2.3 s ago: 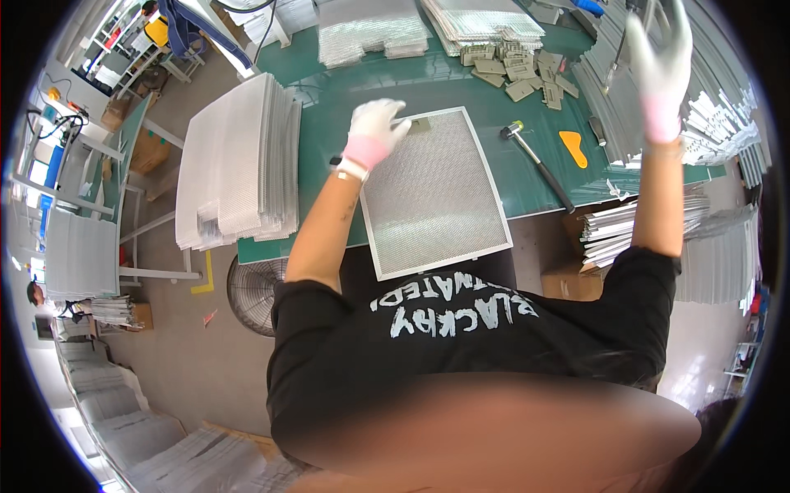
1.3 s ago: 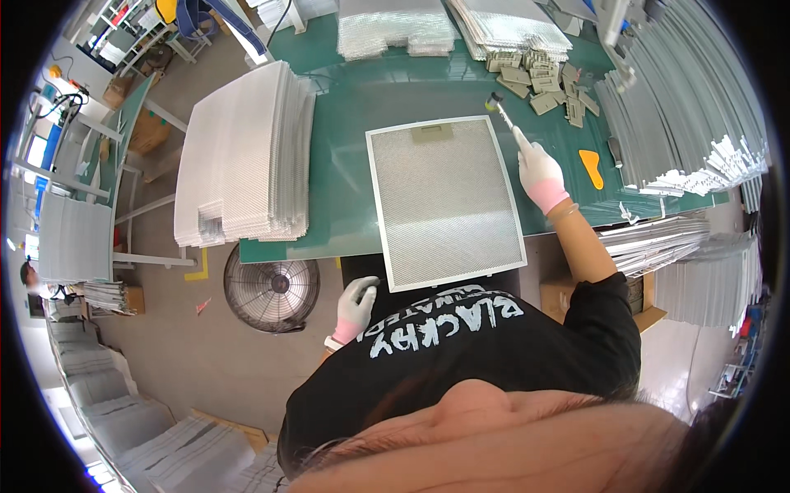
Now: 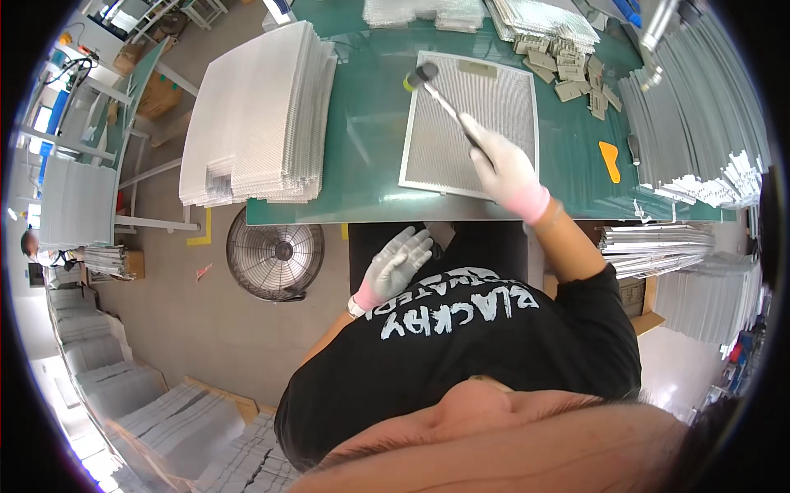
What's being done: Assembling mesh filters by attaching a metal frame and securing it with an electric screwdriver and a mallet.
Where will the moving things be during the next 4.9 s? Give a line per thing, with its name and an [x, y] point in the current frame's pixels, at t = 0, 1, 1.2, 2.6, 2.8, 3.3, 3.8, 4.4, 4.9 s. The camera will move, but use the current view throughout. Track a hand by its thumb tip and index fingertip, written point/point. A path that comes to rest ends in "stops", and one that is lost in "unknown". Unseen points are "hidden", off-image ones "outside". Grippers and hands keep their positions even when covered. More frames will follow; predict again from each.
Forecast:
mallet with black handle: [460, 121] [570, 235] [563, 231] [580, 178] stops
notched mesh sheet: [243, 111] [243, 111] [243, 111] [240, 105] [249, 99] [243, 112] [365, 57] [325, 104] [384, 78]
left hand: [400, 254]/[410, 228] [460, 194]/[469, 180] [478, 194]/[487, 179] [266, 149]/[227, 140] [277, 150]/[236, 142] [179, 133]/[177, 135] [428, 192]/[390, 153] [268, 144]/[229, 119] [320, 171]/[284, 129]
right hand: [475, 153]/[462, 116] [566, 261]/[570, 232] [570, 257]/[572, 227] unknown

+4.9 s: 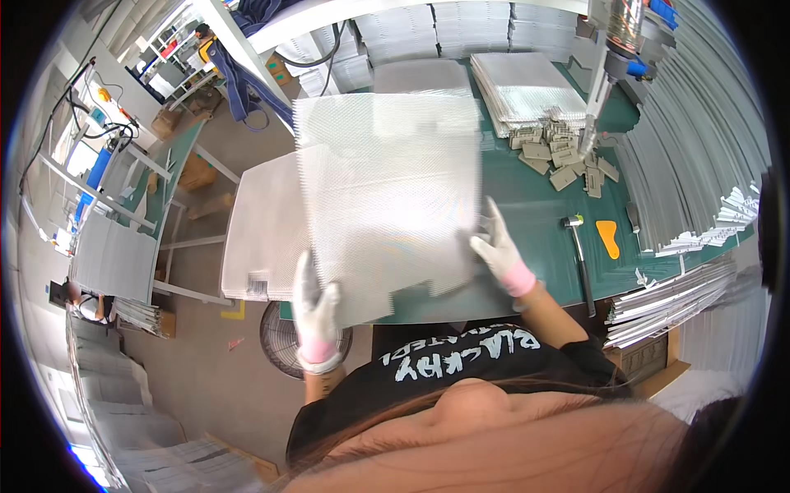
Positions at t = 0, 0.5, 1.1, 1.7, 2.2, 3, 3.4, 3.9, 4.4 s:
notched mesh sheet: [389, 203] [467, 230] [465, 230] [464, 234] [462, 231] hidden hidden hidden hidden
shiny notched mesh sheet: [421, 78] [421, 78] [418, 91] [455, 133] [461, 217] [460, 226] [457, 223] [467, 223] [469, 220]
left hand: [339, 286]/[310, 249] [408, 143]/[377, 128] [396, 80]/[377, 65] [380, 154]/[383, 142] [429, 272]/[404, 249] [429, 277]/[401, 249] [425, 273]/[407, 239] [426, 281]/[415, 245] [441, 278]/[439, 246]
right hand: [469, 240]/[491, 198] [511, 260]/[515, 234] [510, 261]/[515, 236] [509, 253]/[512, 227] [519, 259]/[541, 213] [516, 267]/[523, 234] [519, 252]/[521, 227] [519, 108]/[537, 105] [574, 87]/[605, 79]

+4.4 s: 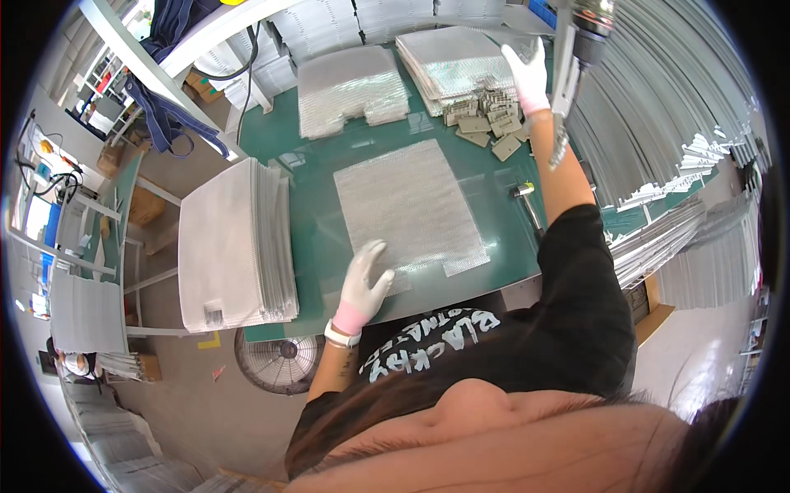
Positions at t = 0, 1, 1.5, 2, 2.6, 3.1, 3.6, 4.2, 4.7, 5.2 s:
shiny notched mesh sheet: [457, 59] [401, 207] [400, 212] [410, 215] [404, 245] [408, 249] [406, 252] [405, 248] [419, 247] [429, 267]
small gray-green latch plate: hidden [503, 147] [503, 147] [505, 147] [488, 179] [436, 326] [429, 324] [429, 321] [457, 319] [476, 327]
left hand: [391, 275]/[381, 243] [387, 266]/[351, 235] [386, 265]/[354, 237] [381, 263]/[360, 226] [408, 337]/[418, 333] [408, 326]/[417, 318] [421, 328]/[427, 324] [404, 325]/[419, 321] [448, 293]/[453, 254] [470, 308]/[472, 277]
right hand: [499, 51]/[532, 38] [467, 237]/[474, 194] [464, 235]/[466, 207] [484, 158]/[495, 140] [492, 188]/[494, 182] [439, 329]/[429, 325] [445, 311]/[440, 312] [446, 307]/[443, 310] [463, 309]/[450, 314] [482, 307]/[476, 307]

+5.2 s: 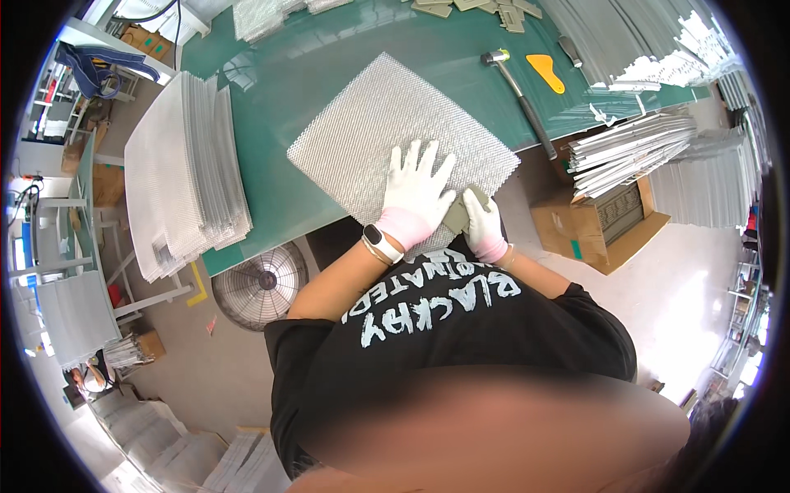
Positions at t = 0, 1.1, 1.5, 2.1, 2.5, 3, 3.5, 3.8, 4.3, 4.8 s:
shiny notched mesh sheet: [397, 145] [378, 119] [371, 121] [372, 112] [381, 101] [380, 108] stops
small gray-green latch plate: [462, 212] [410, 169] stops
left hand: [452, 191]/[450, 155] [219, 449]/[222, 444] [196, 346]/[175, 294] [264, 125]/[282, 122] [359, 170]/[351, 128] unknown
right hand: [466, 192]/[459, 193] [481, 115]/[471, 112] [454, 96]/[454, 82] [433, 111]/[426, 76] [559, 119]/[575, 101] [589, 184]/[601, 187] [585, 185]/[597, 193] [584, 179]/[595, 189] [585, 172]/[597, 181] [573, 185]/[583, 183]

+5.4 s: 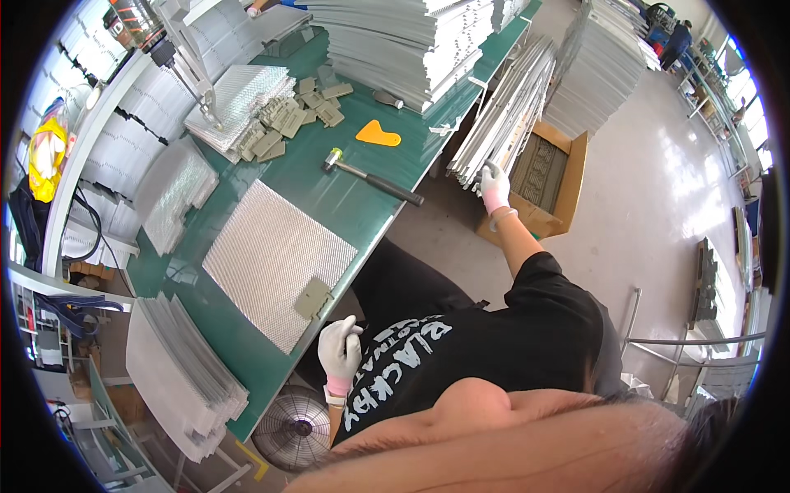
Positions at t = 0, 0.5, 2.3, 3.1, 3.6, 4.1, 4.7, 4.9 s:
shiny notched mesh sheet: [279, 261] [279, 261] [279, 261] [279, 261] [275, 269] [240, 247] [245, 254] [245, 270]
small gray-green latch plate: [312, 298] [312, 298] [312, 298] [312, 298] [303, 320] [265, 286] [278, 282] [275, 293]
bendable metal frame strip: hidden [507, 142] [383, 259] [398, 266] [396, 275] [382, 282] [381, 258] [379, 267]
left hand: [353, 334]/[353, 319] [358, 329]/[357, 314] [372, 272]/[377, 254] [296, 361]/[290, 346] [344, 284]/[349, 271] [290, 239]/[298, 231] [292, 307]/[293, 287] [240, 345]/[235, 330]
right hand: [479, 165]/[483, 156] [480, 176]/[489, 177] [367, 348]/[363, 337] [318, 147]/[318, 161] [364, 261]/[350, 235] [342, 257]/[325, 241] [293, 233]/[294, 230] [298, 234]/[295, 231]

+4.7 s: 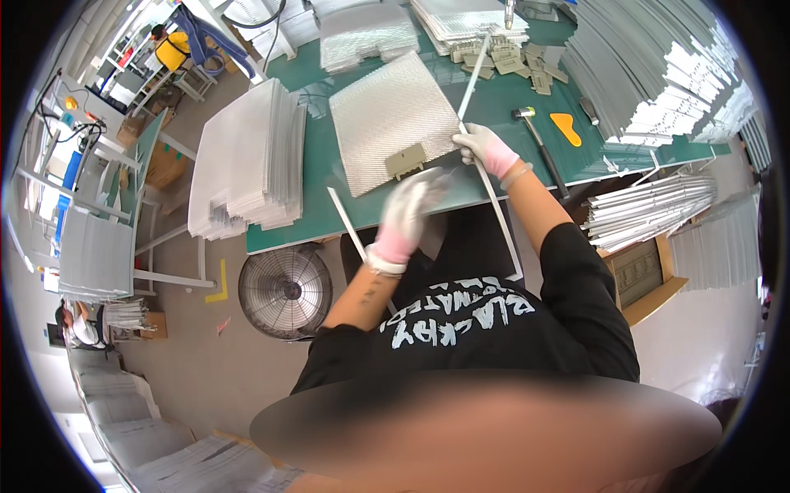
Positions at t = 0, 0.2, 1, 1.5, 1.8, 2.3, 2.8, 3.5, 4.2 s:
shiny notched mesh sheet: [393, 121] [384, 131] [360, 75] outside outside [357, 6] [356, 9] [384, 61] [393, 108]
small gray-green latch plate: [405, 160] [399, 164] [392, 165] [372, 68] [383, 78] [385, 97] [392, 94] [404, 134] [408, 154]
bendable metal frame strip: [497, 212] [493, 215] [495, 201] [415, 169] [414, 166] stops
left hand: [410, 183]/[422, 170] [330, 180]/[335, 167] [297, 206]/[289, 181] [290, 96]/[278, 81] [303, 107]/[288, 93] [291, 114]/[274, 95] [309, 122]/[295, 98] [304, 119]/[291, 99] [306, 132]/[297, 113]
right hand: [449, 136]/[450, 135] [453, 139]/[451, 137] [481, 143]/[474, 104] [461, 38]/[461, 38] [468, 54]/[469, 49] [475, 70]/[480, 72] [476, 68]/[480, 67] [474, 62]/[472, 48] [483, 80]/[477, 67]

